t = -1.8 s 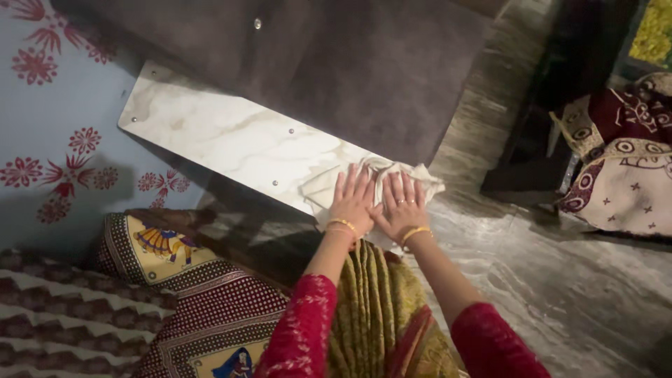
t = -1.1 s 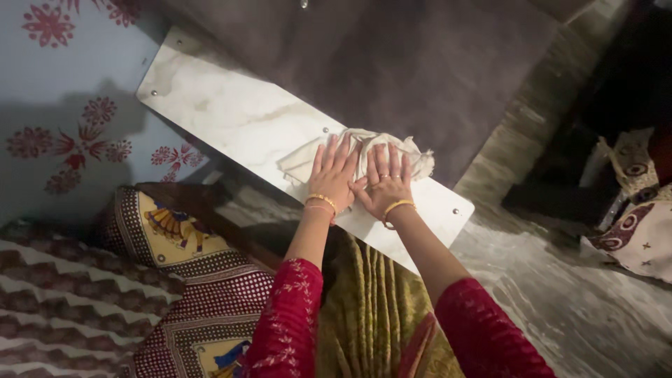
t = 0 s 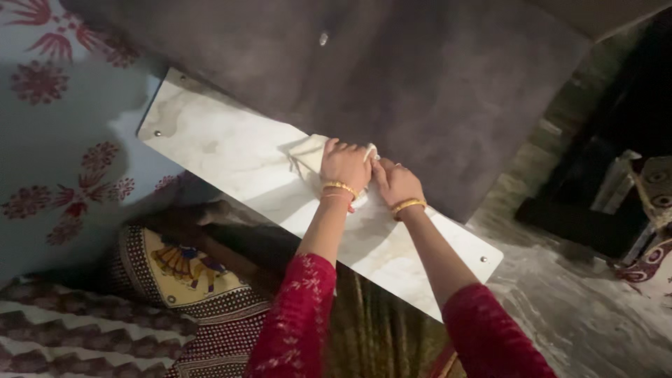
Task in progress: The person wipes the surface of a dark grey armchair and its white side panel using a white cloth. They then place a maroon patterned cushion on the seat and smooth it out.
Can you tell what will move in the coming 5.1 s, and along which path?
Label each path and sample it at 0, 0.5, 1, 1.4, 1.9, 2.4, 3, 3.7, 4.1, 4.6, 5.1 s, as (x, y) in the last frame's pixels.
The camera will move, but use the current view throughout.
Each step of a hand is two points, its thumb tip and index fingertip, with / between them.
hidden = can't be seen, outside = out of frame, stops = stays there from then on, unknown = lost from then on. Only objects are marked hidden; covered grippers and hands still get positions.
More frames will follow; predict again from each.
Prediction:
white cleaning cloth: (331, 163) (406, 184) (543, 186) (614, 170) outside outside outside outside outside outside outside
maroon and gold patterned seat cover: (649, 236) (649, 236) (649, 236) (649, 236) (649, 236) (649, 236) (649, 236) (641, 228) (651, 210) outside outside
left hand: (370, 157)/(363, 159) (455, 166)/(442, 174) (558, 158)/(534, 153) (605, 141)/(583, 121) outside outside outside outside outside outside outside
right hand: (375, 167)/(378, 170) (457, 182)/(446, 181) (611, 170)/(610, 178) (654, 156)/(644, 153) outside outside outside outside outside outside outside

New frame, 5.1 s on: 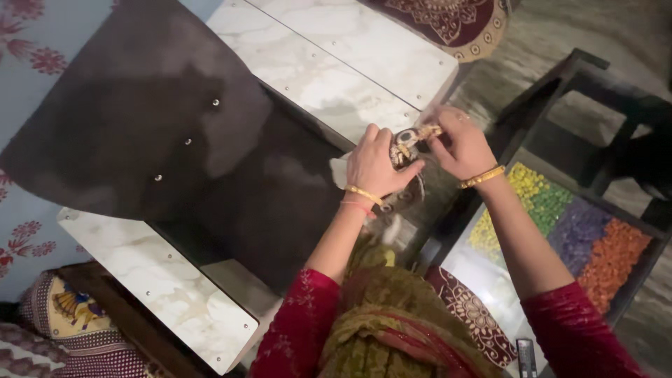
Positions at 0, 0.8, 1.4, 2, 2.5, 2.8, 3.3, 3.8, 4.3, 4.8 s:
white cleaning cloth: (346, 171) (222, 219) (159, 243) (112, 265) (163, 306) (171, 301) (215, 244) (231, 218) (241, 211) (238, 202)
maroon and gold patterned seat cover: (407, 168) (328, 170) (235, 172) (173, 170) (254, 205) (271, 207) (276, 186) (281, 192) (293, 194) (299, 197)
left hand: (415, 161)/(389, 146) (278, 177)/(255, 161) (124, 186)/(115, 176) (80, 242)/(68, 234) (212, 286)/(216, 283) (237, 287)/(241, 287) (229, 226)/(228, 229) (214, 192)/(211, 200) (219, 182)/(215, 192) (224, 176)/(224, 186)
right hand: (432, 143)/(432, 131) (333, 119)/(339, 109) (280, 114)/(279, 110) (238, 127)/(221, 117) (324, 214)/(313, 207) (331, 217)/(325, 211) (331, 192)/(330, 188) (294, 156)/(295, 145) (291, 147)/(296, 133) (289, 148)/(294, 139)

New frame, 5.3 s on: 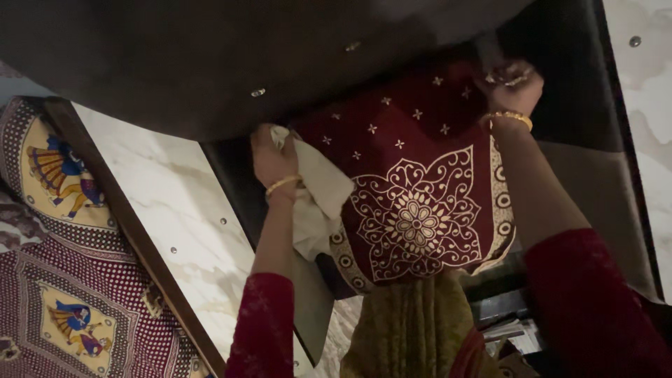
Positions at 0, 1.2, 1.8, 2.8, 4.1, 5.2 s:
white cleaning cloth: (317, 194) (304, 230) (273, 250) (289, 218) stops
maroon and gold patterned seat cover: (407, 189) (402, 192) (389, 186) (390, 185) (374, 188) (379, 214)
left hand: (289, 137)/(273, 128) (321, 224)/(320, 208) (316, 247)/(306, 241) (310, 150)/(294, 155) (304, 175)/(306, 154) (310, 162)/(305, 157)
right hand: (491, 76)/(502, 71) (472, 215)/(475, 188) (508, 272)/(510, 262) (380, 146)/(383, 111) (366, 130)/(376, 100) (391, 128)/(398, 124)

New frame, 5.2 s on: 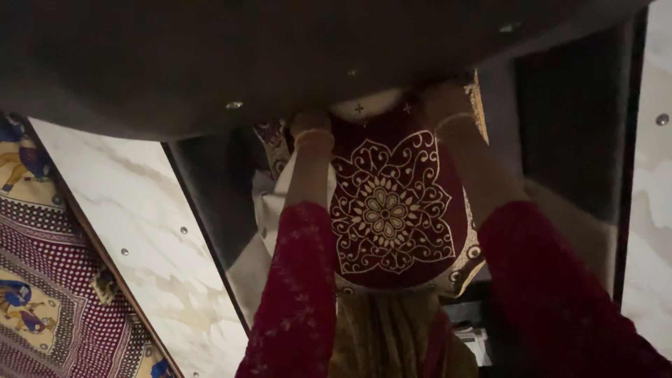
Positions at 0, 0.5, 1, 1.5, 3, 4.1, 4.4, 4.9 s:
maroon and gold patterned seat cover: (380, 194) (382, 189) (384, 193) (389, 215) (391, 212) (389, 206) (392, 192) (365, 193)
left hand: (315, 125)/(310, 118) (372, 127)/(380, 101) (416, 129)/(421, 104) (404, 129)/(403, 120) (400, 124)/(400, 109) (346, 143)/(348, 121) (343, 140)/(350, 108) (303, 154)/(307, 122)
right hand: (413, 104)/(419, 101) (434, 112)/(442, 70) (424, 115)/(434, 85) (415, 125)/(424, 101) (415, 137)/(425, 101) (367, 143)/(371, 107) (361, 143)/(357, 103) (339, 156)/(317, 109)

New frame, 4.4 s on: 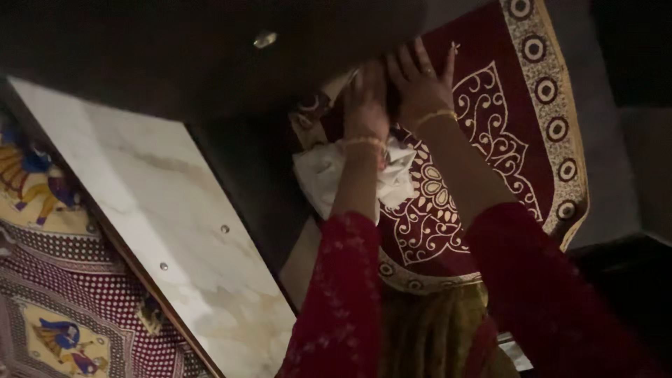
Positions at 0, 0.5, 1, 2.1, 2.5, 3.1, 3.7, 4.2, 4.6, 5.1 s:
maroon and gold patterned seat cover: (441, 158) (405, 163) (389, 171) (374, 150) (380, 148) (388, 150) (387, 146) (396, 144) (394, 151) (396, 150)
left hand: (372, 104)/(376, 63) (326, 128)/(327, 90) (303, 135)/(290, 101) (287, 89)/(273, 50) (291, 81)/(283, 61) (287, 95)/(274, 79) (287, 80)/(271, 60) (286, 77)/(278, 69) (288, 74)/(279, 76) (286, 86)/(269, 82)
right hand: (395, 104)/(385, 54) (368, 125)/(335, 73) (350, 124)/(319, 82) (312, 90)/(298, 50) (308, 84)/(300, 41) (302, 83)/(284, 58) (290, 70)/(280, 47) (293, 72)/(289, 65) (298, 84)/(293, 71) (287, 77)/(294, 73)

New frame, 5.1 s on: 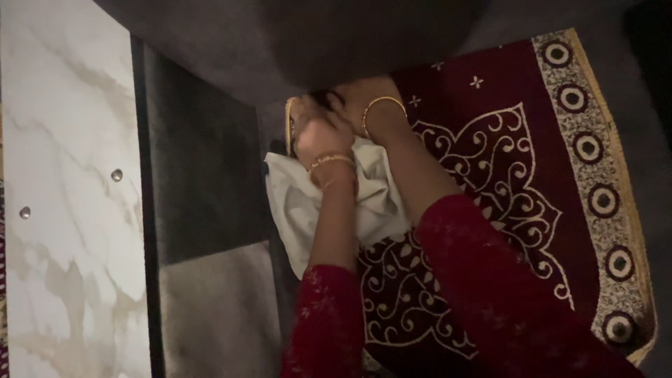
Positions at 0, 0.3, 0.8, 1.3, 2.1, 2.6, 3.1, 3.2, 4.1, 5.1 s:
white cleaning cloth: (336, 202) (336, 202) (336, 202) (336, 202) (336, 202) (336, 202) (336, 202) (336, 202) (336, 202) (421, 300)
maroon and gold patterned seat cover: (467, 210) (466, 209) (460, 206) (473, 208) (465, 213) (480, 216) (473, 207) (469, 195) (435, 208) (472, 185)
left hand: (329, 107)/(313, 109) (332, 95)/(301, 93) (322, 85)/(293, 94) (343, 97)/(325, 92) (339, 92)/(316, 100) (345, 92)/(310, 95) (370, 124)/(331, 97) (378, 124)/(335, 95) (370, 113)/(325, 81) (398, 193)/(338, 160)
right hand: (332, 97)/(342, 101) (333, 95)/(342, 97) (336, 101)/(344, 97) (341, 102)/(347, 98) (349, 97)/(355, 93) (351, 98)/(363, 92) (349, 101)/(355, 64) (380, 105)/(399, 50) (480, 31)/(526, 15) (652, 149)/outside

